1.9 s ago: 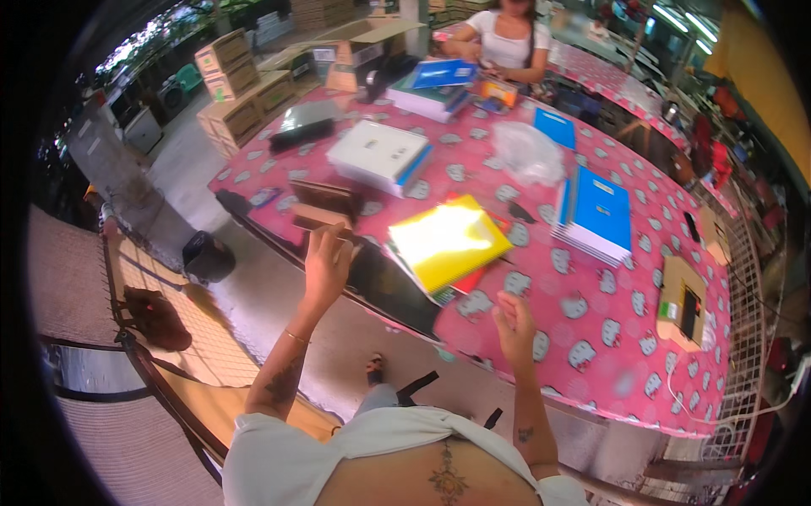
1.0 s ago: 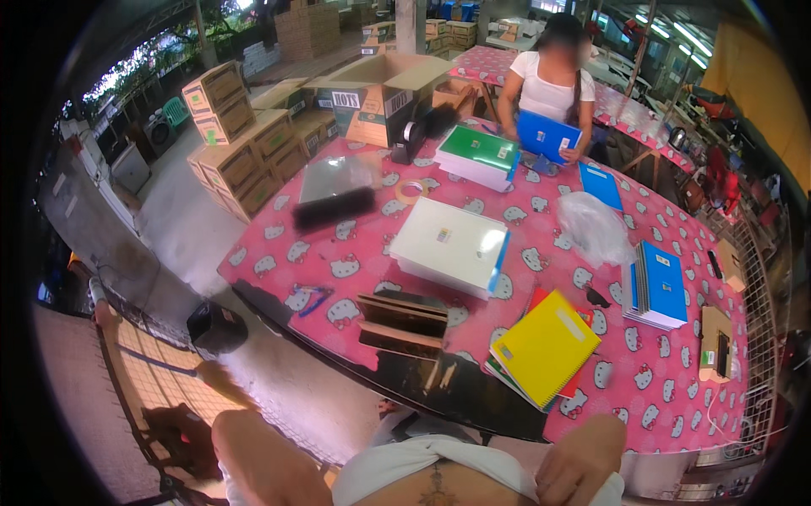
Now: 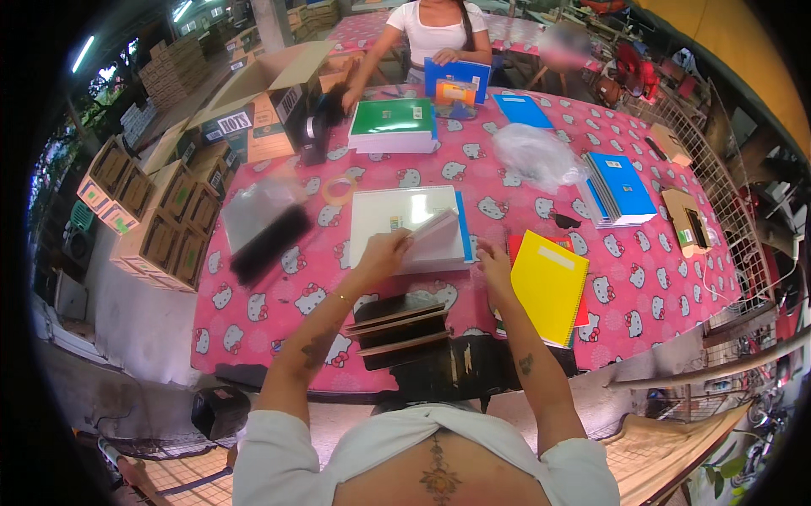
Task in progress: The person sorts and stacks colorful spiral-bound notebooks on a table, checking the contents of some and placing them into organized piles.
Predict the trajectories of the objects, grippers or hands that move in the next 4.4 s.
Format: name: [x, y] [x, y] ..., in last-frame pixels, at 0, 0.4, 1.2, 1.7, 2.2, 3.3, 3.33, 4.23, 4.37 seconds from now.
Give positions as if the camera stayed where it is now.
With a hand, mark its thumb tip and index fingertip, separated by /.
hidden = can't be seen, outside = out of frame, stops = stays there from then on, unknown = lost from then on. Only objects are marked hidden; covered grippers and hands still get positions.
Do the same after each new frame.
white spiral notebook: [405, 224] [406, 223] [403, 220] [406, 216] [425, 285] [402, 309] stops
clear spiral coil: hidden hidden hidden hidden hidden hidden hidden [289, 305] [315, 311]
left hand: [410, 242]/[408, 236] [409, 237]/[406, 234] [406, 233]/[402, 232] [340, 225]/[343, 202] [369, 309]/[371, 295] [353, 338]/[348, 320] [353, 339]/[347, 320] [293, 311]/[296, 296] [293, 320]/[304, 308]
right hand: [482, 250]/[480, 240] [461, 259]/[465, 242] [452, 216]/[464, 210] [473, 230]/[467, 194] [480, 288]/[479, 264] [436, 324]/[452, 292] [434, 327]/[449, 295] [341, 311]/[337, 302] [336, 313]/[335, 305]

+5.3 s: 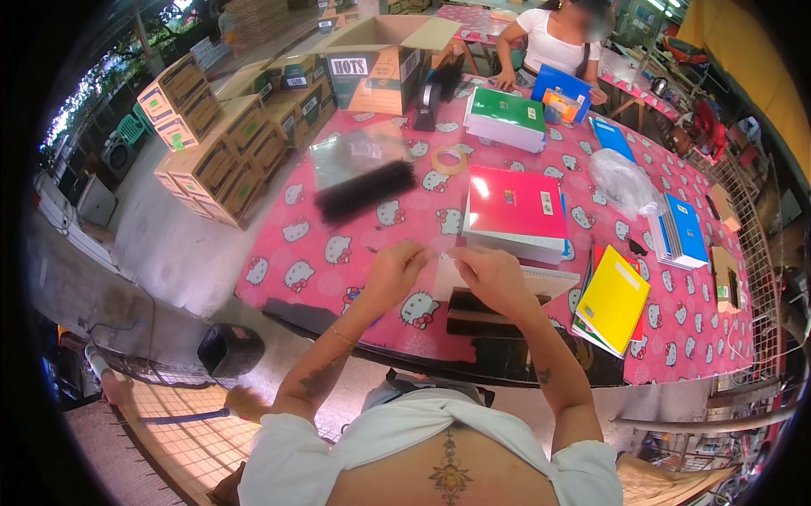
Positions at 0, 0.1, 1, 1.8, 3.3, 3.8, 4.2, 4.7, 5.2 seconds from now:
white spiral notebook: [512, 278] [512, 278] [494, 281] [496, 277] [510, 279] [492, 274] stops
clear spiral coil: [428, 254] [430, 253] [442, 256] [450, 263] [510, 269] [496, 260] [490, 261] [501, 259] [498, 263]
left hand: [429, 257]/[427, 255] [428, 256]/[425, 251] [449, 274]/[446, 253] [466, 320]/[457, 274] [496, 298]/[491, 246] [515, 319]/[505, 271] [526, 305]/[515, 253] [551, 313]/[549, 264] [539, 333]/[521, 299]
right hand: [461, 263]/[457, 255] [460, 265]/[455, 255] [479, 271]/[476, 261] [488, 275]/[486, 250] [544, 295]/[538, 261] [536, 285]/[530, 266] [533, 284]/[528, 266] [532, 292]/[526, 273] [534, 297]/[531, 281]

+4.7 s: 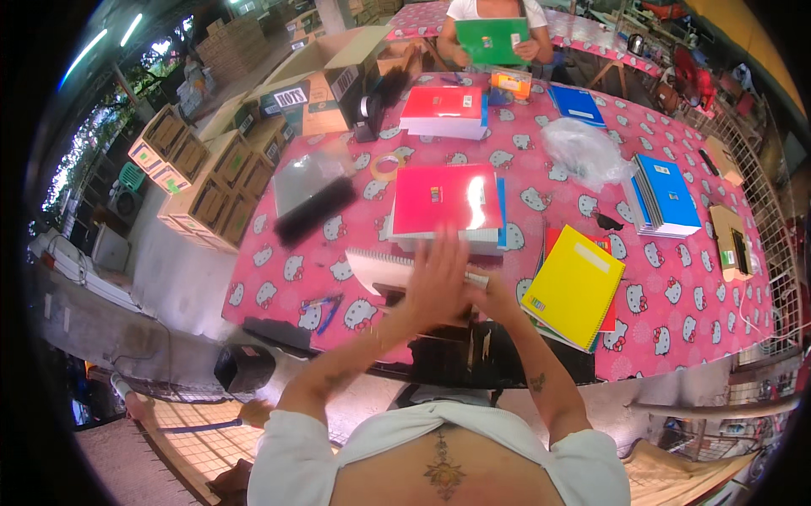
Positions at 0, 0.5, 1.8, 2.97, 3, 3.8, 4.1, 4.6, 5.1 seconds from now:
white spiral notebook: [416, 273] [419, 275] [420, 279] [426, 263] [432, 247] [582, 284] stops
left hand: [481, 311]/[468, 260] [459, 335]/[437, 299] [328, 309]/[324, 294] [331, 308]/[334, 291] [332, 303]/[334, 287] [444, 234]/[451, 223] [444, 218]/[446, 212] [441, 209]/[439, 205] [447, 227]/[447, 217]
right hand: [461, 290]/[453, 270] [460, 295]/[459, 279] [371, 275]/[373, 265] [438, 260]/[445, 242] [476, 251]/[484, 237] [525, 268]/[523, 251] [494, 248]/[505, 231] [486, 232]/[504, 221] [496, 188]/[488, 193]

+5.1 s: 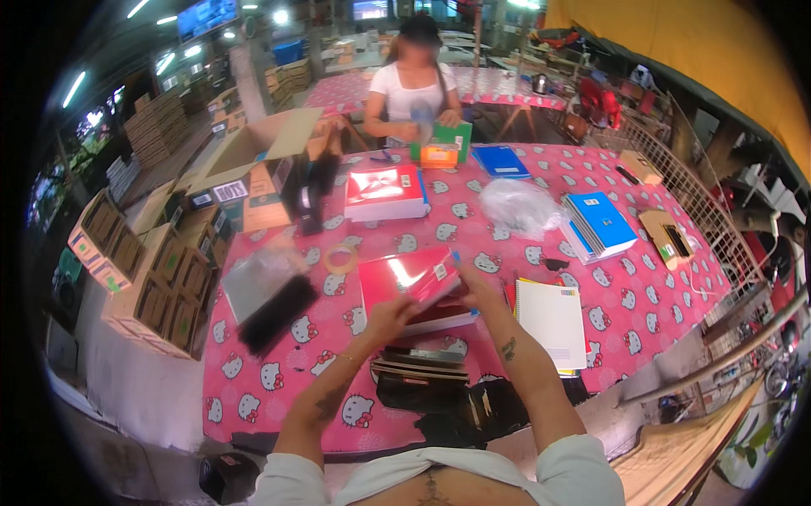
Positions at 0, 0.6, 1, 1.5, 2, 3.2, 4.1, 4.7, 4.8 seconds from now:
pink spiral notebook: [408, 281] [437, 320] [443, 346] [453, 350] [416, 359] [415, 368] stops
clear spiral coil: hidden hidden hidden hidden hidden [311, 356] [322, 369] [326, 367] [331, 363]
left hand: [409, 310]/[404, 301] [373, 332]/[374, 320] [380, 356]/[385, 346] [385, 358]/[391, 348] [372, 375]/[371, 354] [327, 365]/[331, 361] [339, 367]/[336, 355] [349, 369]/[346, 359] [353, 370]/[350, 359]
right hand: [446, 263]/[437, 268] [475, 356]/[473, 339] [477, 369]/[477, 358] [477, 376]/[478, 364] [441, 382]/[454, 363] [358, 361]/[360, 355] [361, 371]/[361, 363] [368, 371]/[369, 361] [371, 373]/[369, 363]

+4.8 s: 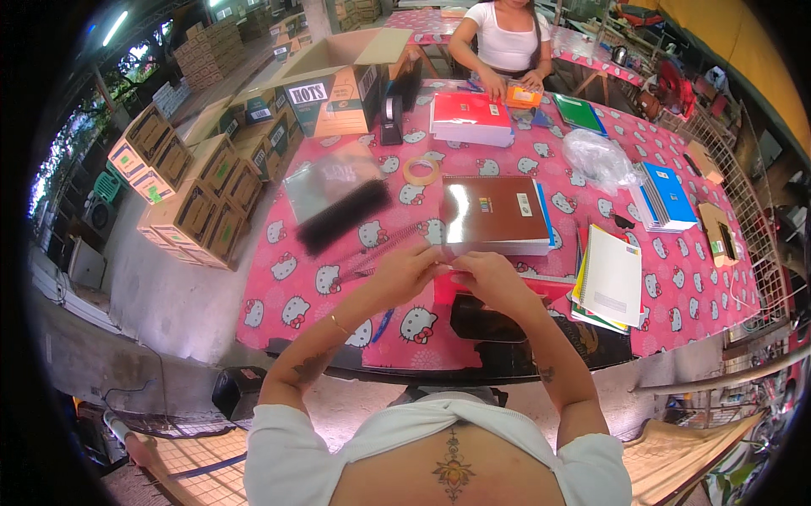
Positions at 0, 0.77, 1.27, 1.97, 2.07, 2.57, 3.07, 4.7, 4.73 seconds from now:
pink spiral notebook: [507, 286] [502, 286] [501, 281] [497, 283] [500, 284] [500, 278] [500, 277] [523, 293] [517, 297]
clear spiral coil: [418, 263] [427, 265] [466, 265] [476, 267] [485, 275] [501, 263] [501, 262] hidden hidden
left hand: [442, 273]/[440, 262] [471, 314]/[450, 270] [474, 293]/[465, 254] [502, 295]/[479, 249] [509, 322]/[492, 279] [516, 319]/[503, 277] [524, 303]/[512, 260] [503, 265]/[517, 271] [499, 260]/[511, 265]
right hand: [458, 280]/[458, 269] [475, 274]/[473, 265] [520, 283]/[520, 272] [517, 281]/[518, 272] [532, 280]/[530, 259] [531, 290]/[529, 273] [534, 292]/[528, 274] [476, 343]/[482, 308] [473, 341]/[477, 306]

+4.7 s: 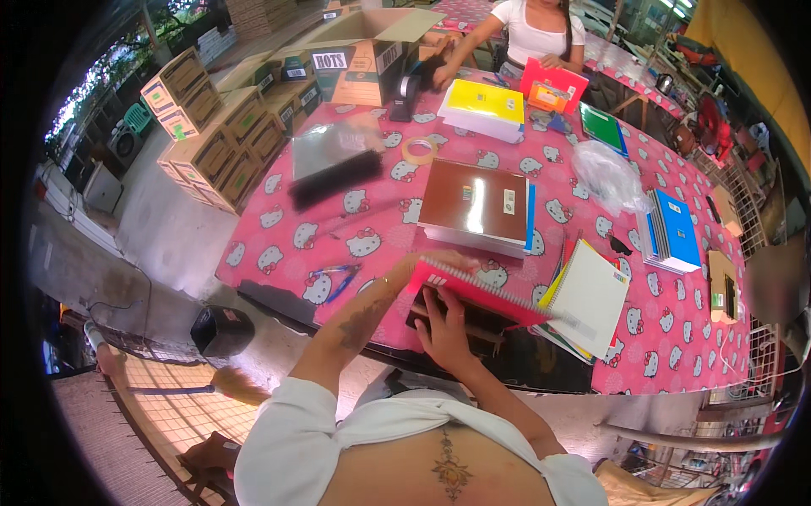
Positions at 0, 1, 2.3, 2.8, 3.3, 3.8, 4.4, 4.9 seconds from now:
pink spiral notebook: [476, 293] [469, 292] [646, 278] [594, 307] stops
blue-handled pliers: [335, 278] [391, 290] [355, 287] stops
left hand: [464, 251]/[479, 259] [374, 280]/[392, 285] [394, 241]/[396, 222] [468, 236]/[479, 223] [480, 223]/[480, 216] [481, 214]/[478, 211] stops
right hand: [419, 325]/[428, 290] [424, 258]/[431, 253] [703, 308]/[707, 293] [620, 316]/[637, 310] [516, 257]/[525, 242] [516, 250]/[527, 230] [516, 243]/[527, 233] [518, 214]/[520, 212]

